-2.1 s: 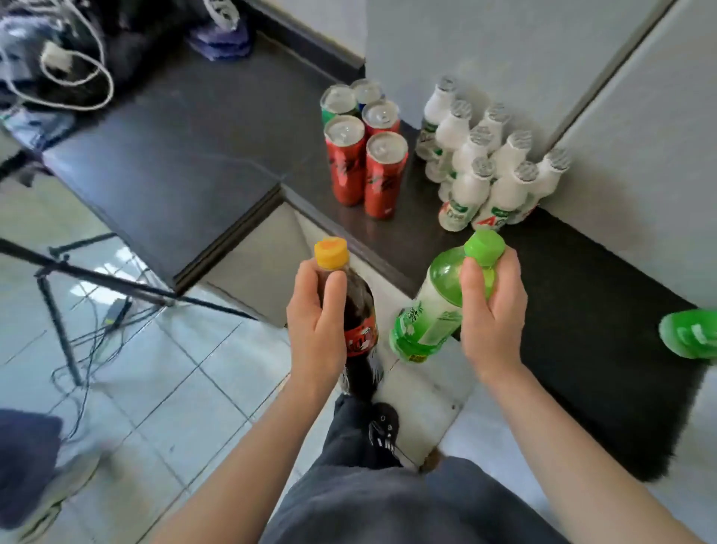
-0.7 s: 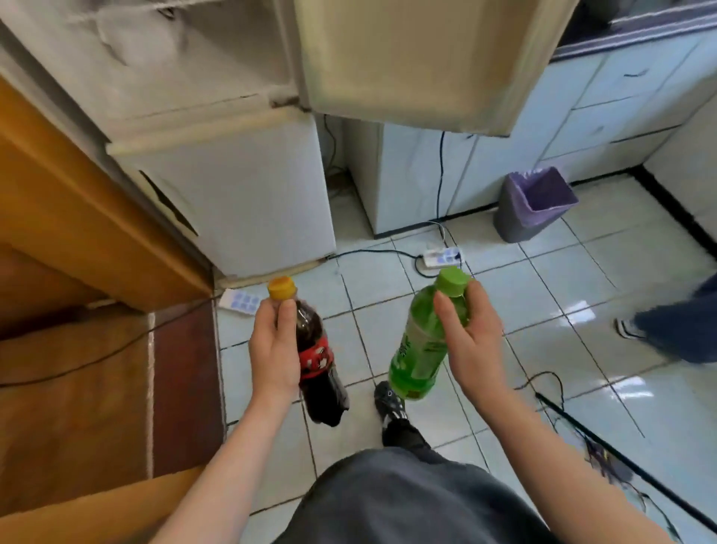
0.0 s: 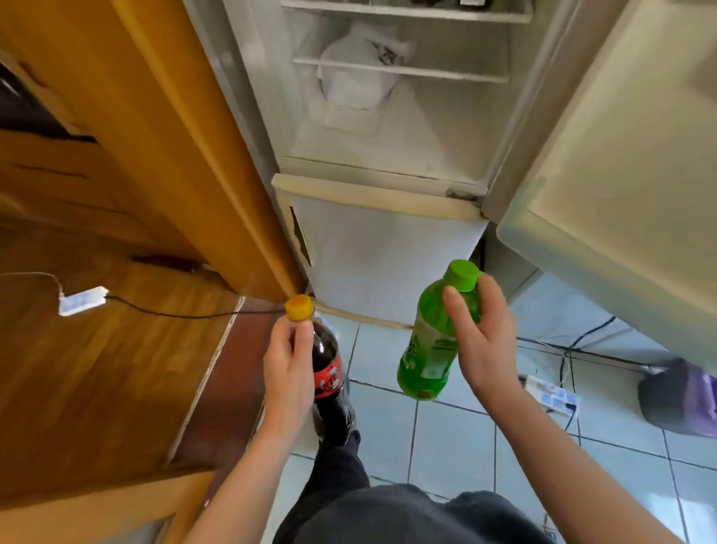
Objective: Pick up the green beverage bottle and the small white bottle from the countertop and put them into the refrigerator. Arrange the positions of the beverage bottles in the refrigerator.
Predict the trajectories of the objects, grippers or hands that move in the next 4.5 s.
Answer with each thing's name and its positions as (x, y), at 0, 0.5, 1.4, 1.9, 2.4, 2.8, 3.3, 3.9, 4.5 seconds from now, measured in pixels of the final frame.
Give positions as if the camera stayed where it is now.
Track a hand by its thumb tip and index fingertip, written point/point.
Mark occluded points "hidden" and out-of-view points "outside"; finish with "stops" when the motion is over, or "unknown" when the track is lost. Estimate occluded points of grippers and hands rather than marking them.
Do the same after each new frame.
cola bottle with red label and yellow cap: (323, 371) (265, 66) outside outside outside outside outside outside hidden
green drink bottle with pale green label: (435, 333) (358, 56) outside outside outside outside outside outside hidden
left hand: (302, 316)/(320, 318) (281, 73)/(297, 88) outside outside outside outside outside outside (397, 271)/(399, 274)
right hand: (448, 289)/(444, 284) (394, 37)/(393, 36) outside outside outside outside outside outside (414, 367)/(431, 370)

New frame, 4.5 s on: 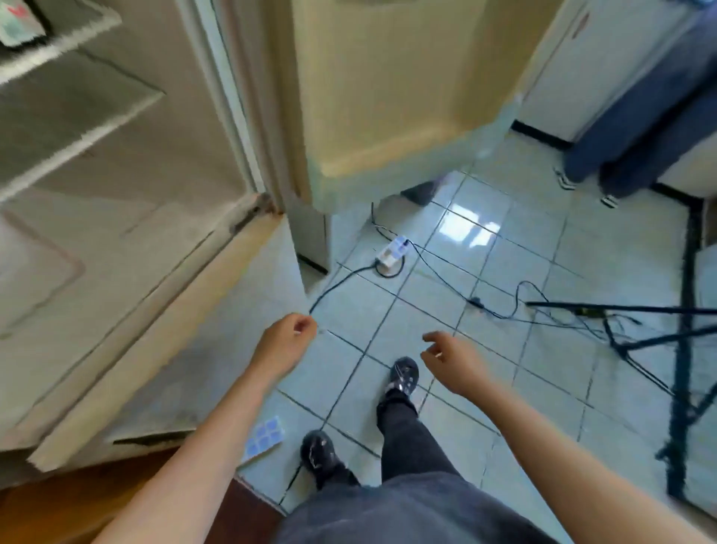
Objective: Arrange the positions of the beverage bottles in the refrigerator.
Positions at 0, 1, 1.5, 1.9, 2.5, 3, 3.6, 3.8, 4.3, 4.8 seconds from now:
left hand: (312, 324)/(311, 323) outside outside outside outside unknown
right hand: (421, 350)/(421, 336) outside outside outside unknown

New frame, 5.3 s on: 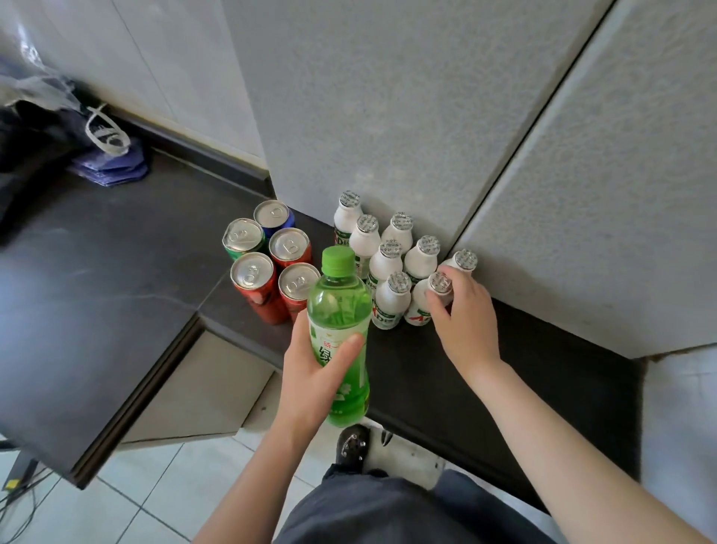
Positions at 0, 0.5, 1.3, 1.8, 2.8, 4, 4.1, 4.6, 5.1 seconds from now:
green tea bottle with white and green label: (341, 339) (298, 429) outside hidden hidden hidden hidden hidden hidden
small white AD milk bottle: (426, 301) (449, 348) outside hidden hidden hidden hidden hidden hidden
left hand: (359, 338)/(344, 302) (314, 440)/(300, 403) outside unknown
right hand: (428, 289)/(436, 271) (458, 321)/(466, 289) outside unknown

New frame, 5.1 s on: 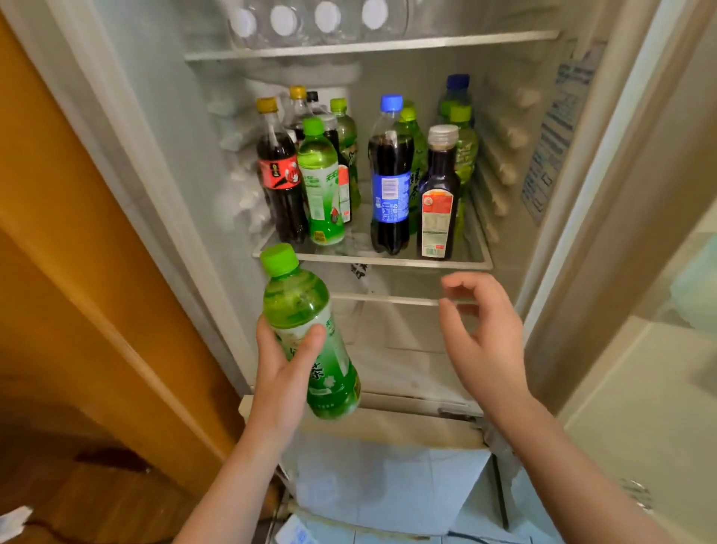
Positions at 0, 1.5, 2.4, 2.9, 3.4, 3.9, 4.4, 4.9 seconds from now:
green tea bottle with white and green label: (310, 334) (345, 184) stops
green tea bottle with black lettering: hidden (425, 141) (425, 141) (425, 141) (427, 152) (430, 163) (424, 164) (420, 171)
left hand: (320, 331)/(297, 296) (346, 183)/(324, 165) (400, 130)/(410, 89) (400, 133)/(406, 95) (397, 133)/(406, 90) (398, 131)/(408, 92) (398, 126)/(405, 97) (392, 124)/(393, 96)
right hand: (444, 300)/(439, 282) (435, 152)/(442, 128) (438, 151)/(443, 127) (429, 100)/(435, 94) (405, 122)/(399, 106) (426, 120)/(428, 100) (415, 121)/(418, 101) (401, 99)/(398, 96)

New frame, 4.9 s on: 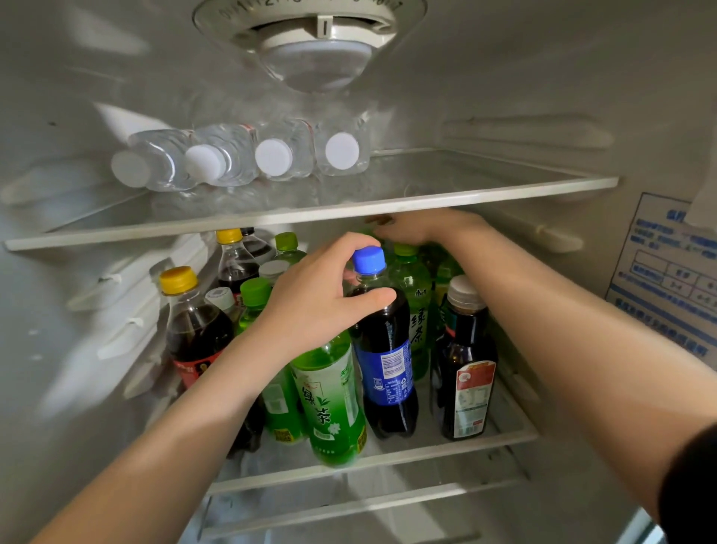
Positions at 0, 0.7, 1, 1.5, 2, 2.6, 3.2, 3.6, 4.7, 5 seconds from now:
Pepsi bottle with blue label and cap: (383, 350) (386, 347) (373, 324) (345, 294) (344, 290) (347, 277) (342, 270) stops
left hand: (397, 294)/(383, 249) (400, 291)/(393, 249) (377, 259)/(380, 237) (344, 241)/(349, 236) (343, 263)/(352, 236) (362, 241)/(349, 212) (359, 239)/(341, 207) (338, 261)/(339, 206) (320, 238)/(314, 230) (294, 264)/(281, 245)
right hand: (371, 230)/(362, 223) (391, 230)/(390, 224) (389, 233)/(388, 225) (386, 236)/(382, 225) (393, 239)/(394, 234) (404, 249)/(398, 231) (405, 250)/(396, 232) (404, 251)/(396, 230) (403, 250)/(398, 228) (405, 242)/(400, 226)

